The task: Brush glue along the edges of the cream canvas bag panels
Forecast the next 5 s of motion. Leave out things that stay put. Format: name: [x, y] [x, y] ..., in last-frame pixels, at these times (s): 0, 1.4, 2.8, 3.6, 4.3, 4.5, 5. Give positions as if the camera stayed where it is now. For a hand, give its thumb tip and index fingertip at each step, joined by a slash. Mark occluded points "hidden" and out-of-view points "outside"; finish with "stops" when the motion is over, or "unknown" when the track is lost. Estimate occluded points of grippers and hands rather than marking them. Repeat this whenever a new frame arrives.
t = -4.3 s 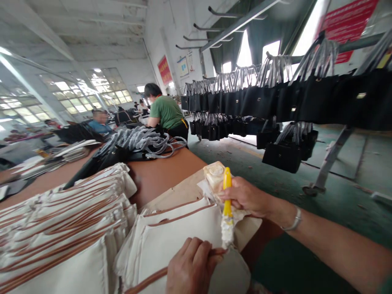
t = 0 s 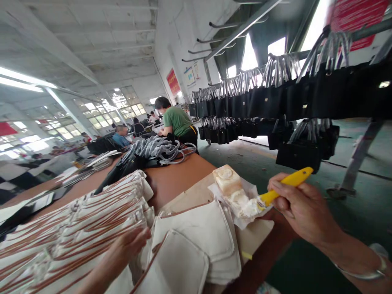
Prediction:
yellow-handled glue brush: [276, 193] [214, 216] [224, 209] [239, 219] [272, 188] [252, 189] [254, 202]
cream canvas panel with brown trim: [175, 268] [175, 275] [188, 276] outside [135, 227] stops
cream canvas panel with brown trim: [196, 231] [196, 231] [196, 231] [196, 231] [198, 226] [201, 215] [204, 232]
left hand: [156, 234]/[152, 247] [192, 251]/[195, 253] [212, 270]/[213, 273] outside [202, 205]/[201, 207] [199, 204]/[198, 209] [201, 229]/[202, 238]
right hand: [273, 183]/[272, 189] [212, 208]/[214, 216] [217, 207]/[221, 213] [236, 204]/[246, 220] [268, 185]/[267, 190] [249, 188]/[247, 192] [252, 203]/[251, 206]

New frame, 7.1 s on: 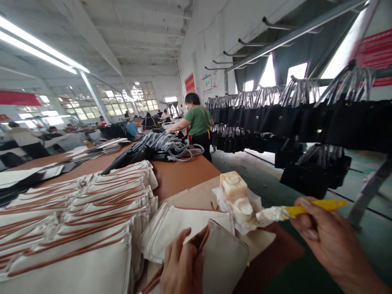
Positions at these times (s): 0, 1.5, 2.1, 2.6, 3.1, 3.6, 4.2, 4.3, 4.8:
yellow-handled glue brush: [297, 211] [244, 206] [258, 206] [269, 203] [330, 184] [270, 210] [228, 202] [225, 202] [239, 196]
cream canvas panel with brown trim: [205, 265] [223, 251] [232, 263] [225, 264] [208, 240] [196, 256] [206, 255] [208, 253] [214, 256]
left hand: [199, 250]/[198, 257] [225, 230]/[224, 234] [234, 243]/[233, 249] [217, 255]/[221, 259] [149, 176]/[172, 211] [193, 224]/[188, 233] [208, 226]/[208, 229] [210, 227]/[209, 231] [213, 237]/[215, 240]
right hand: [300, 200]/[303, 214] [244, 202]/[243, 208] [253, 195]/[255, 200] [268, 192]/[269, 199] [339, 175]/[341, 184] [271, 200]/[276, 213] [225, 195]/[226, 202] [224, 196]/[224, 203] [234, 193]/[233, 199]

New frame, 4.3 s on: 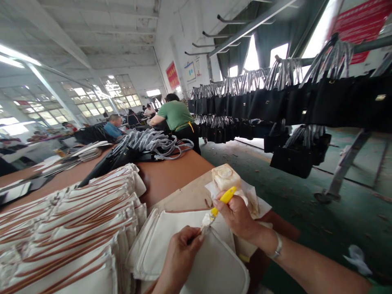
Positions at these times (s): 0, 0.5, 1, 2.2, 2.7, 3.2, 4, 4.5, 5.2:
yellow-handled glue brush: [219, 206] [234, 199] [233, 213] hidden [278, 205] [271, 191] [257, 188] [254, 198] [261, 208]
cream canvas panel with brown trim: [205, 268] [212, 271] [213, 278] outside [109, 259] stops
cream canvas panel with brown trim: [168, 233] [168, 233] [168, 233] [168, 233] [168, 233] [213, 220] [219, 232] [225, 244] [241, 260]
left hand: [205, 235]/[205, 238] [209, 247]/[212, 248] [209, 255]/[214, 248] outside [202, 214]/[203, 208] [211, 209]/[212, 211] unknown
right hand: [217, 200]/[218, 207] [228, 196]/[228, 203] [227, 216]/[228, 222] unknown

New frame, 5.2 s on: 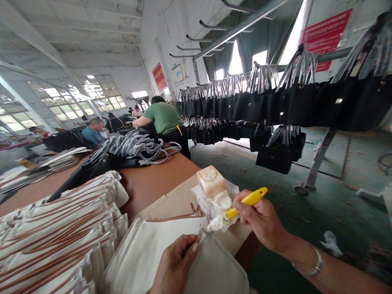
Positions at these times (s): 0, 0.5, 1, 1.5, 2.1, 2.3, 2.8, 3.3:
yellow-handled glue brush: [237, 210] [228, 217] [234, 211] [233, 230] [300, 168] [272, 187] [236, 196] [223, 190]
cream canvas panel with brown trim: [205, 271] [206, 275] outside outside outside [197, 272] [197, 257] [214, 253]
left hand: [200, 243]/[203, 242] [204, 249]/[205, 252] [210, 277]/[215, 270] [205, 275]/[211, 267] [76, 201]/[136, 229] [146, 243]/[147, 250] [200, 218]/[197, 224] [210, 225]/[212, 227]
right hand: [237, 205]/[235, 210] [228, 210]/[228, 216] [229, 205]/[234, 213] [225, 225]/[233, 233] [306, 153]/[304, 161] [274, 177]/[276, 185] [236, 186]/[237, 192] [221, 185]/[221, 192]

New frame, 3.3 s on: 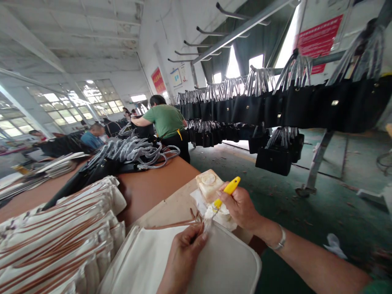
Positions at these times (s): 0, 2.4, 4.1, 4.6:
yellow-handled glue brush: [222, 197] [240, 222] [268, 213] [235, 220]
cream canvas panel with brown trim: [214, 265] outside outside outside
cream canvas panel with brown trim: [153, 257] [153, 257] outside [182, 286]
left hand: [210, 234]/[212, 236] outside [154, 289]/[160, 279] [173, 248]/[174, 259]
right hand: [220, 192]/[221, 199] [237, 210]/[237, 214] [268, 198]/[269, 207] [236, 205]/[239, 214]

